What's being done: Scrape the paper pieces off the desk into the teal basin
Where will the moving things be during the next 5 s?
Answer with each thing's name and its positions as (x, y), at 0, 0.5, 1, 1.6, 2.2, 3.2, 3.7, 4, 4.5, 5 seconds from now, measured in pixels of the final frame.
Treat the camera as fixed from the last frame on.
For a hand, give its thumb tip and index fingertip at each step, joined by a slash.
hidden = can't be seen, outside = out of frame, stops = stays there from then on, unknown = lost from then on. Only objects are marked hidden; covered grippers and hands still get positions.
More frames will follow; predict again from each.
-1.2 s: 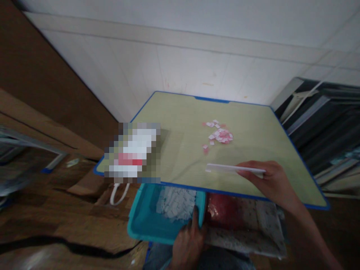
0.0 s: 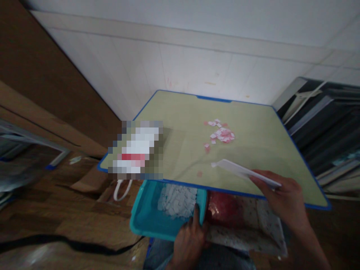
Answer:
white plastic scraper: (246, 173) (199, 182) (199, 184) (233, 152) (234, 151) (203, 171) (202, 174) (225, 149) (225, 144) (195, 149)
small white paper piece: (213, 164) (175, 175) hidden hidden hidden hidden hidden hidden hidden hidden
small white paper piece: hidden hidden hidden hidden (203, 162) (179, 175) (176, 183) hidden hidden hidden
right hand: (254, 180)/(248, 176) (209, 184)/(198, 181) (206, 187)/(196, 184) (241, 153)/(238, 152) (241, 153)/(238, 151) (210, 175)/(203, 174) (208, 178)/(202, 176) (233, 153)/(230, 150) (233, 147)/(230, 144) (203, 150)/(201, 149)

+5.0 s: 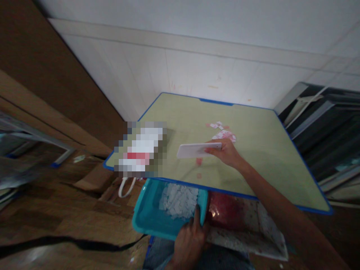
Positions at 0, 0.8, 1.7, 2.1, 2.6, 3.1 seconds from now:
white plastic scraper: (197, 150) (228, 176) (242, 156) (241, 170) (243, 177) (246, 184)
small pink paper piece: (199, 161) (199, 161) (199, 161) (238, 191) hidden hidden
left hand: (207, 248)/(208, 220) (206, 248)/(208, 221) (205, 244)/(207, 218) (204, 243)/(208, 215) (206, 242)/(207, 216) (204, 240)/(207, 216)
right hand: (205, 151)/(203, 151) (242, 171)/(231, 173) (251, 156)/(247, 155) (251, 169)/(246, 168) (252, 177)/(248, 176) (258, 188)/(254, 189)

